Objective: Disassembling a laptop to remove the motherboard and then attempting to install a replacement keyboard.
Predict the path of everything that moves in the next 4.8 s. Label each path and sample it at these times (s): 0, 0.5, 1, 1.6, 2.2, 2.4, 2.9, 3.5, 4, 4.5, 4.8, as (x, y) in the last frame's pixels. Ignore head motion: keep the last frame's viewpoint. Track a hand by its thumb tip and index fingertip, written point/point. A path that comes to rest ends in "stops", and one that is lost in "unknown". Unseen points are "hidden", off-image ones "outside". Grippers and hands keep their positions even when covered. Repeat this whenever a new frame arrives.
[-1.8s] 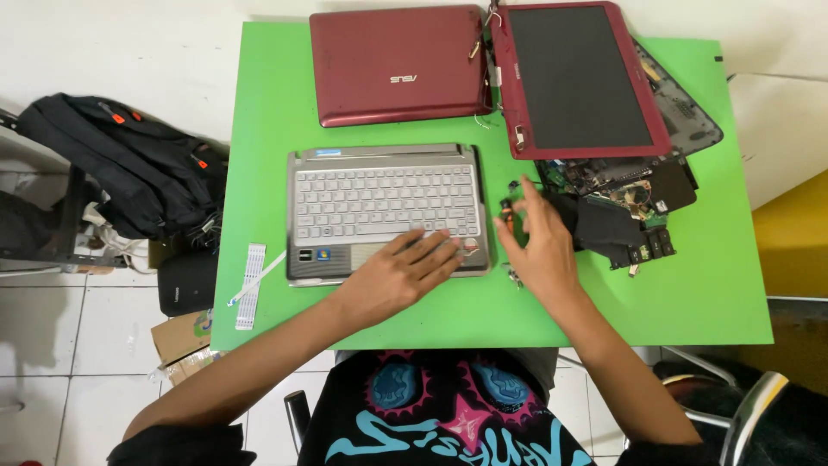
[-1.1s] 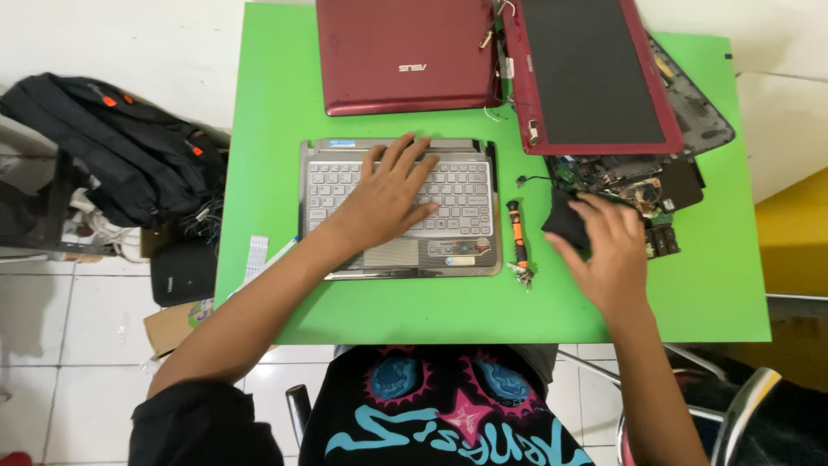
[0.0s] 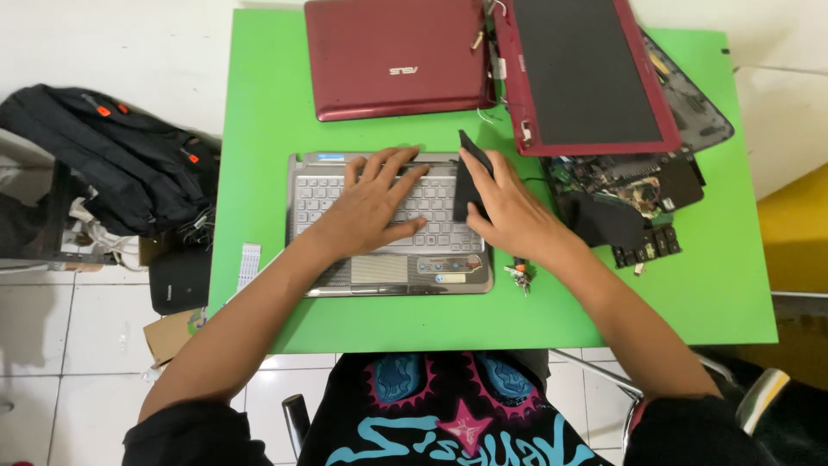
small black cloth: (470, 179) (475, 189) (483, 176) (486, 269) (473, 188) (470, 166) (477, 241) (463, 160) (486, 165) (470, 164) (462, 171)
right hand: (474, 207)/(460, 152) (483, 188)/(470, 170) (493, 176)/(479, 171) (484, 282)/(484, 276) (482, 194)/(463, 184) (482, 172)/(462, 161) (491, 240)/(469, 235) (476, 162)/(463, 150) (494, 181)/(486, 164) (472, 171)/(463, 163) (466, 191)/(455, 181)

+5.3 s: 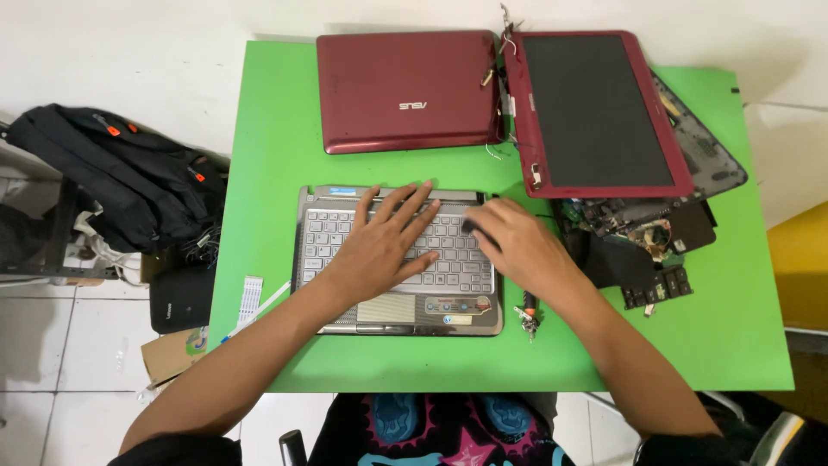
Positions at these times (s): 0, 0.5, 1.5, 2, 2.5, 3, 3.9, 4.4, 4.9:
small black cloth: (471, 228) (476, 238) (481, 251) (482, 254) (483, 252) (479, 261) (478, 278) (486, 299) (476, 306)
right hand: (478, 232)/(467, 218) (471, 245)/(474, 238) (472, 256)/(476, 255) (473, 261)/(478, 258) (473, 256)/(474, 250) (468, 265)/(461, 259) (467, 281)/(458, 277) (479, 310)/(480, 307) (466, 313)/(472, 312)

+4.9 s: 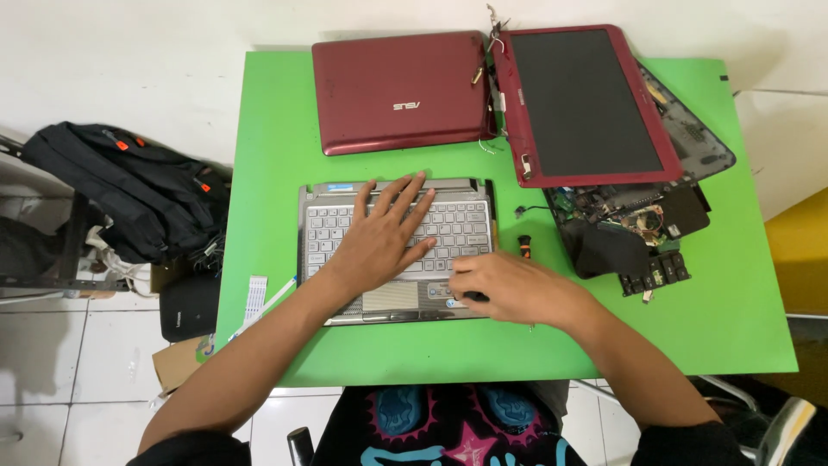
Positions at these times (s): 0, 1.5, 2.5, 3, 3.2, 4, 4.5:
silver laptop base with keyboard: (399, 250) (413, 266) (414, 266) (414, 265) (415, 266) (415, 266) (424, 273)
small black cloth: (475, 296) (458, 201) (482, 202) (471, 204) (470, 206) (488, 200) (468, 202)
left hand: (436, 240)/(433, 193) (433, 265)/(431, 204) (435, 263)/(430, 205) (435, 265)/(429, 206) (434, 263)/(430, 205) (401, 239)/(387, 184) (377, 231)/(356, 225)
right hand: (466, 304)/(471, 302) (458, 204)/(455, 202) (483, 206)/(483, 200) (475, 204)/(470, 204) (473, 212)/(471, 210) (495, 210)/(494, 208) (477, 208)/(463, 202)

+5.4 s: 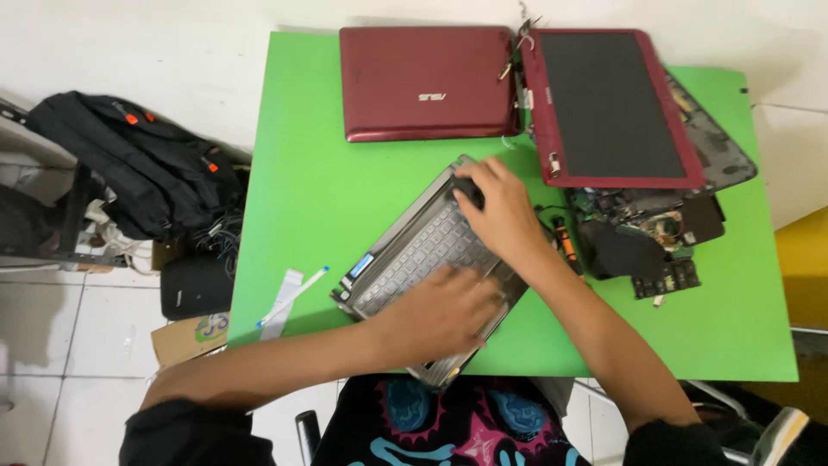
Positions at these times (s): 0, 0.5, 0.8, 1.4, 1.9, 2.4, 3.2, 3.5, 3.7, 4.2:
silver laptop base with keyboard: (437, 269) (452, 258) (459, 250) (459, 250) (455, 253) (467, 250) (475, 248) (471, 250) (471, 248) (464, 250)
small black cloth: (468, 192) (450, 190) (460, 184) (426, 210) (476, 165) (377, 255) hidden hidden hidden (394, 242)
left hand: (485, 344)/(489, 309) (495, 337)/(515, 307) (499, 326)/(524, 299) (500, 323)/(523, 302) (502, 323)/(526, 299) (493, 322)/(501, 314) (453, 301)/(455, 295) (511, 321)/(508, 314) (500, 322)/(495, 316) (505, 328)/(496, 317)
right hand: (458, 195)/(457, 177) (439, 188)/(436, 181) (453, 181)/(454, 173) (421, 212)/(417, 204) (475, 167)/(478, 158) (379, 261)/(380, 257) (365, 258)/(367, 261) (378, 267)/(376, 273) (382, 264)/(384, 262) (403, 248)/(405, 243)

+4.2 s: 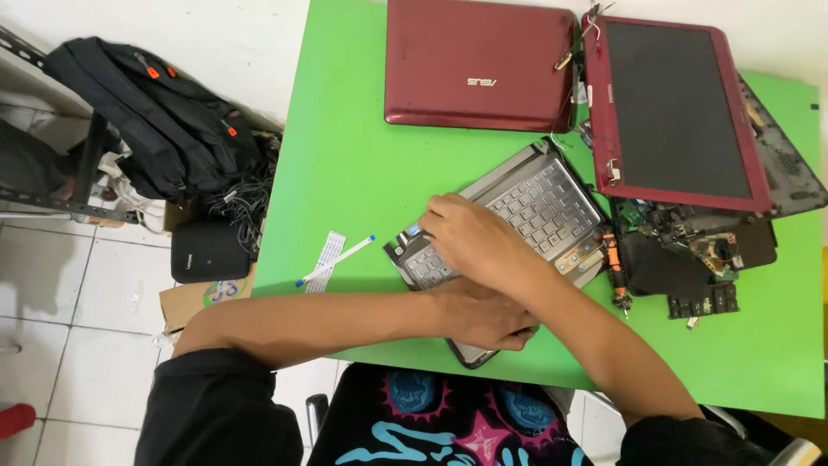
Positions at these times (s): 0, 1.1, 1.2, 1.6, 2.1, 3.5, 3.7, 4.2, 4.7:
small black cloth: (427, 234) (458, 232) (455, 238) (431, 254) (430, 266) (448, 245) (464, 224) (482, 209) (500, 195)
left hand: (536, 338)/(526, 323) (439, 198)/(441, 193) (444, 214)/(439, 203) (437, 222)/(438, 200) (436, 216)/(470, 197) (433, 227)/(460, 198) stops
right hand: (435, 242)/(438, 237) (448, 238)/(440, 221) (454, 238)/(442, 224) (439, 257)/(429, 244) (429, 265)/(420, 255) (445, 249)/(445, 233) (460, 229)/(460, 214) (473, 217)/(477, 197) (485, 198)/(496, 187)

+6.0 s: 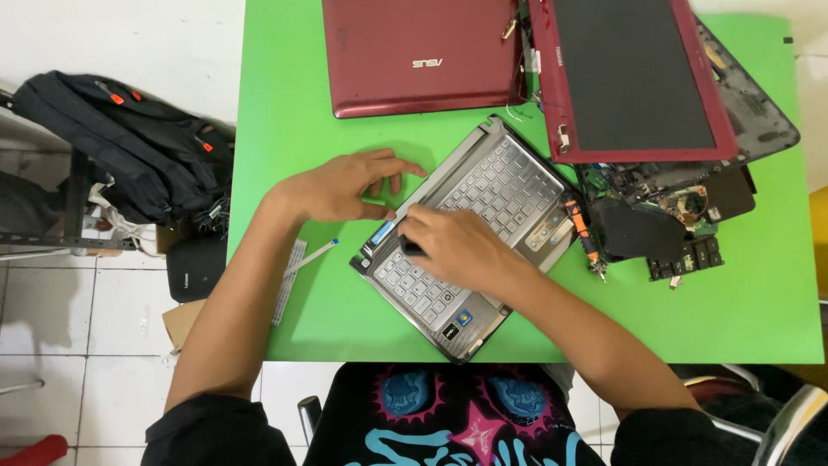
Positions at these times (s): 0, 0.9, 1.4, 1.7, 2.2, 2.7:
silver laptop base with keyboard: (467, 238) (419, 207) (421, 209) (413, 204) stops
small black cloth: (411, 246) (497, 138) (505, 131) (508, 159) (520, 189) (516, 159)
left hand: (389, 218)/(420, 179) (376, 156)/(405, 142) (455, 240)/(459, 169) (450, 233)/(456, 167) (446, 237)/(461, 166) (457, 237)/(463, 168)
right hand: (410, 249)/(409, 237) (494, 138)/(495, 129) (499, 140)/(500, 129) (512, 175)/(508, 151) (518, 199)/(518, 178) (519, 169)/(519, 148)

